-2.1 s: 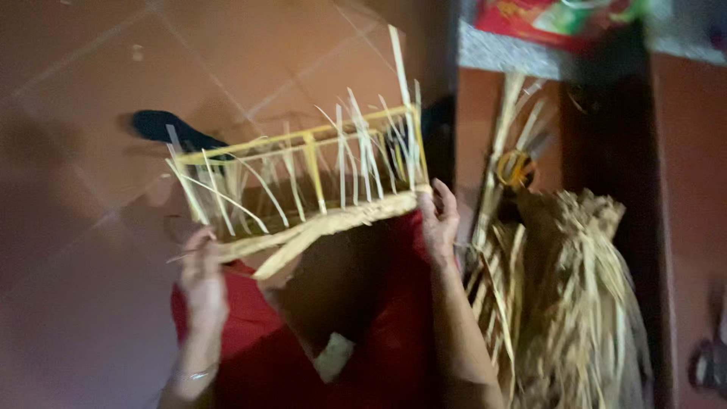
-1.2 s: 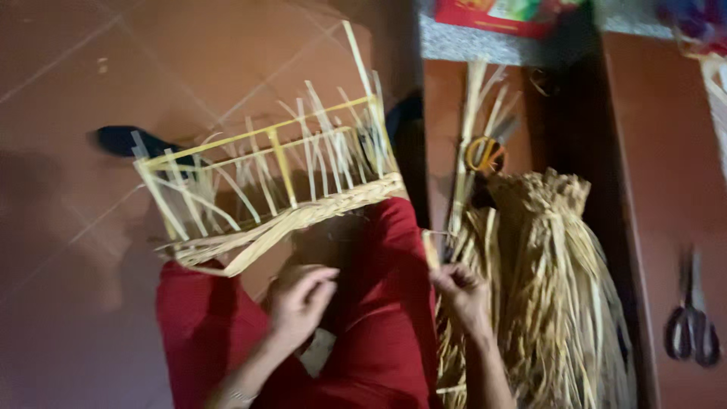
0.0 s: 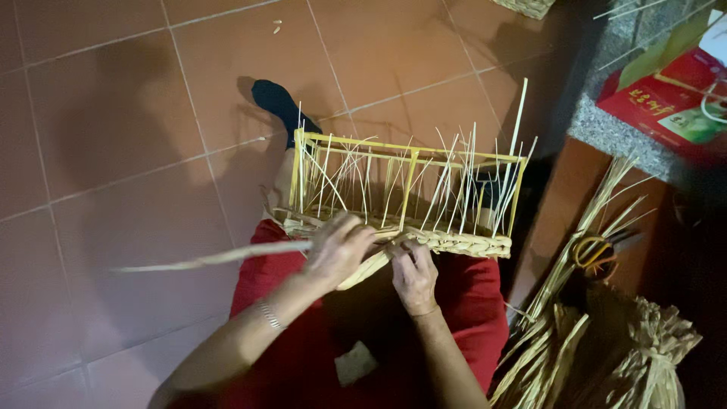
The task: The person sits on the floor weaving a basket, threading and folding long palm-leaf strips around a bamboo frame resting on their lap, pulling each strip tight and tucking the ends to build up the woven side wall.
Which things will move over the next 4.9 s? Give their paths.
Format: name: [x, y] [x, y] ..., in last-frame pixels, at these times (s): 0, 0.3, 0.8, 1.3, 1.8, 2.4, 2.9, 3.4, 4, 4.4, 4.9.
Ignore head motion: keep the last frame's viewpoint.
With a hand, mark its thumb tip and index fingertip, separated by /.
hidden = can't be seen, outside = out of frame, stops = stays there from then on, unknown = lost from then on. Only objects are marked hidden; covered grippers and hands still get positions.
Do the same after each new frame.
long dried palm-leaf strip: [250, 251] [292, 253] [303, 240] [307, 233] [288, 220] [259, 225] [296, 233] hidden hidden hidden hidden
left hand: [376, 233]/[374, 232] [378, 237]/[375, 237] [372, 266]/[369, 239] [351, 266]/[345, 255] [352, 207]/[347, 208] [320, 254]/[323, 236] [387, 201]/[388, 194] [382, 272]/[387, 260] [352, 230]/[354, 210] [346, 250]/[338, 240] [332, 237]/[327, 222]
right hand: [394, 251]/[391, 245] [408, 250]/[404, 244] [402, 226]/[399, 217] [395, 222]/[384, 214] [385, 224]/[384, 211] [390, 215]/[399, 217] [397, 219]/[401, 217] [387, 219]/[387, 212] [379, 224]/[379, 214] [380, 211]/[386, 212] [376, 209]/[396, 188]

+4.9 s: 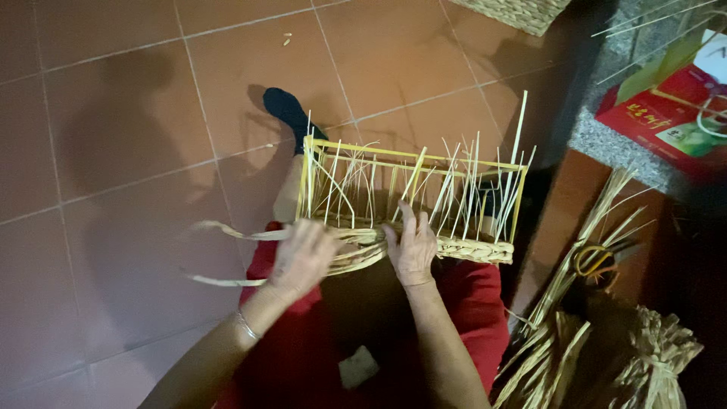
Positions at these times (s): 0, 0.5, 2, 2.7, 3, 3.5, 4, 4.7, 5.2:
left hand: [340, 248]/[335, 234] [347, 247]/[343, 246] [373, 269]/[374, 259] [345, 241]/[336, 236] [338, 238]/[332, 227] [335, 252]/[331, 244] [324, 220]/[319, 219] [361, 217]/[361, 208] [332, 222]/[348, 234]
right hand: [384, 221]/[402, 202] [382, 247]/[379, 231] [375, 234]/[373, 227] [378, 223]/[383, 223] [378, 222]/[385, 219] [378, 221]/[399, 194] [371, 254]/[365, 230] [379, 229]/[379, 220] [374, 228]/[374, 222]

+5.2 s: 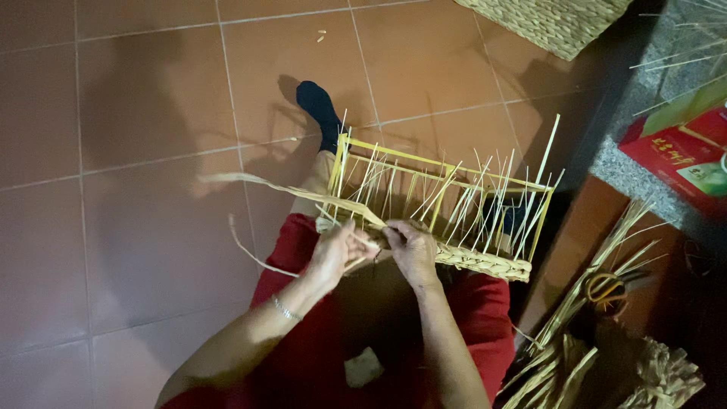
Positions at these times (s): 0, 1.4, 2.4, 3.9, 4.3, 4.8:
left hand: [349, 222]/[362, 236] [341, 265]/[332, 245] [353, 243]/[363, 229] [340, 232]/[338, 229] [329, 227]/[318, 221] [320, 233]/[324, 232]
right hand: [388, 233]/[388, 227] [378, 220]/[382, 210] [378, 229]/[378, 235] [369, 218]/[369, 219] [362, 213]/[374, 199] [365, 230]/[357, 221]

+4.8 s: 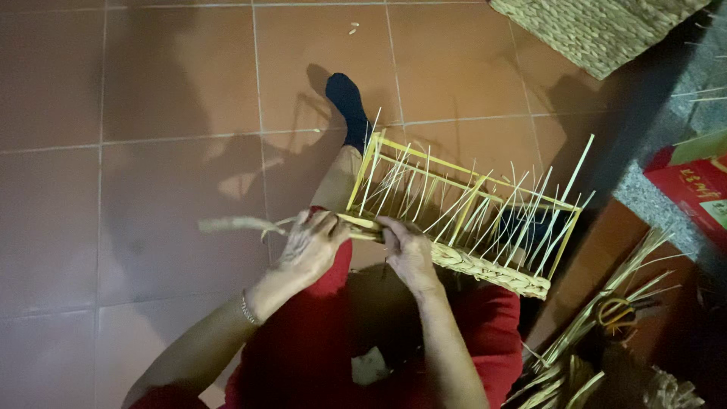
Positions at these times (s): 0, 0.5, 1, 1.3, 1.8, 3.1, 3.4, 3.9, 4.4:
left hand: [339, 231]/[343, 230] [366, 219]/[373, 211] [347, 210]/[361, 224] [361, 238]/[364, 217] [342, 217]/[340, 215] [369, 202]/[368, 198] [342, 217]/[357, 225] [352, 216]/[340, 212] [342, 220]/[336, 219]
right hand: [385, 233]/[378, 224] [387, 230]/[389, 227] [385, 221]/[382, 215] [382, 224]/[377, 217] [377, 211]/[382, 213] [371, 213]/[380, 224] [365, 214]/[366, 201] [365, 223]/[364, 214] [493, 337]/[492, 326]

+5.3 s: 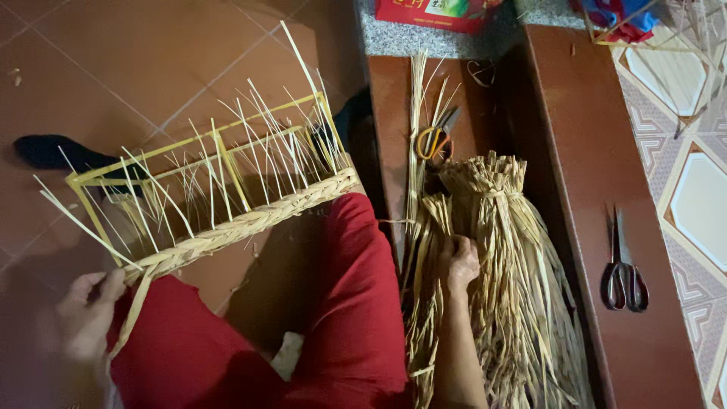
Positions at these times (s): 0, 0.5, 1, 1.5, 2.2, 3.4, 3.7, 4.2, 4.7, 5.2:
yellow basket frame with woven rim: [227, 187] [224, 176] [224, 176] [224, 176] [198, 166] [187, 170] [174, 173] [191, 170] [203, 166] [185, 169]
pair of dried palm-leaf strips: [441, 233] [415, 261] [317, 279] [237, 295] outside [23, 310] [13, 317] [9, 324] [42, 330] [44, 338]
left hand: [118, 274]/[115, 279] [197, 283]/[192, 271] [283, 248]/[293, 243] [116, 269]/[131, 260] outside [148, 277]/[130, 270] [91, 288]/[92, 280] [124, 233]/[117, 221] [125, 213]/[120, 206] [44, 270]/[66, 262]
right hand: [448, 230]/[454, 231] [416, 248]/[413, 248] [320, 266]/[314, 269] [267, 276]/[264, 283] [148, 232]/[138, 219] [136, 227]/[115, 213] [112, 240]/[102, 237] [104, 217]/[97, 213] [98, 242]/[114, 238] [105, 245]/[103, 223]

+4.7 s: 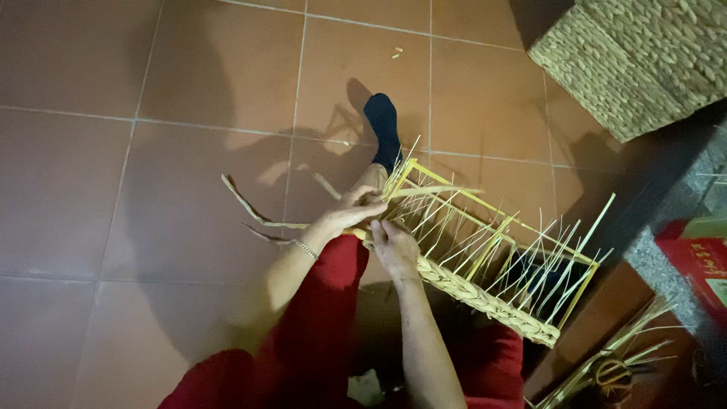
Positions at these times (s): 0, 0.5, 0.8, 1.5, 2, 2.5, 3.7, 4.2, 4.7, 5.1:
pair of dried palm-leaf strips: [290, 226] [287, 232] [280, 234] [289, 236] [284, 212] [288, 239] [292, 215] [289, 239] [294, 213] [280, 230]
left hand: [385, 205]/[381, 194] [316, 186]/[325, 191] [341, 226]/[326, 227] [347, 243]/[349, 237] [336, 195]/[336, 194] [359, 229]/[353, 219] [354, 211]/[345, 215] [358, 222]/[346, 223] [360, 207]/[356, 205] [338, 199]/[334, 191]
right hand: [369, 216]/[372, 218] [369, 221]/[380, 207] [368, 221]/[385, 204] [376, 218]/[382, 206] [376, 220]/[378, 210] [375, 225]/[375, 216] [373, 232]/[378, 209] [371, 220]/[373, 212] [371, 213]/[377, 208] [369, 214]/[375, 210]

